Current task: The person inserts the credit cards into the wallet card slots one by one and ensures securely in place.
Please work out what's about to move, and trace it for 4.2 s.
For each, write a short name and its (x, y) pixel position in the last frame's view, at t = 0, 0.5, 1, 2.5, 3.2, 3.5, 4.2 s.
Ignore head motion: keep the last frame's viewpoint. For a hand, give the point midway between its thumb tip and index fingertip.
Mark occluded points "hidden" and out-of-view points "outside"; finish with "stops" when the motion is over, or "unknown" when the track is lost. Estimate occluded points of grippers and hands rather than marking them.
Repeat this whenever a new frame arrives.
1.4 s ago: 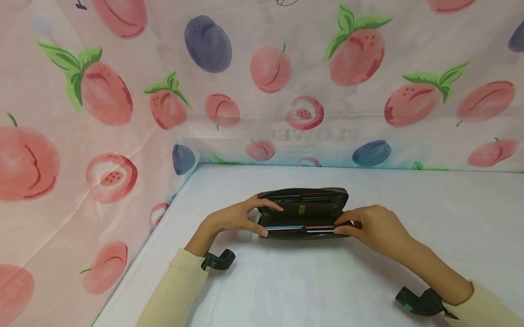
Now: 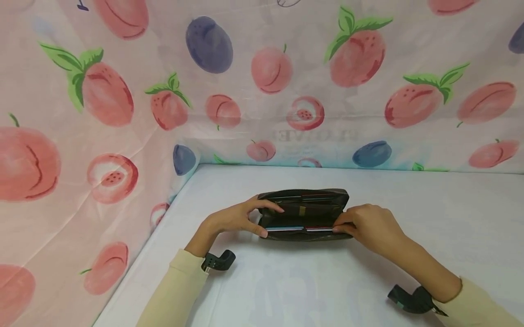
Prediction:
olive green zip wallet: (303, 215) (304, 215) (305, 214) (302, 197) (299, 198) (299, 205) (300, 207)
left hand: (276, 224) (276, 224) (277, 222) (272, 190) (267, 185) (268, 190) (267, 194)
right hand: (336, 231) (337, 230) (342, 213) (335, 186) (330, 183) (330, 189) (329, 193)

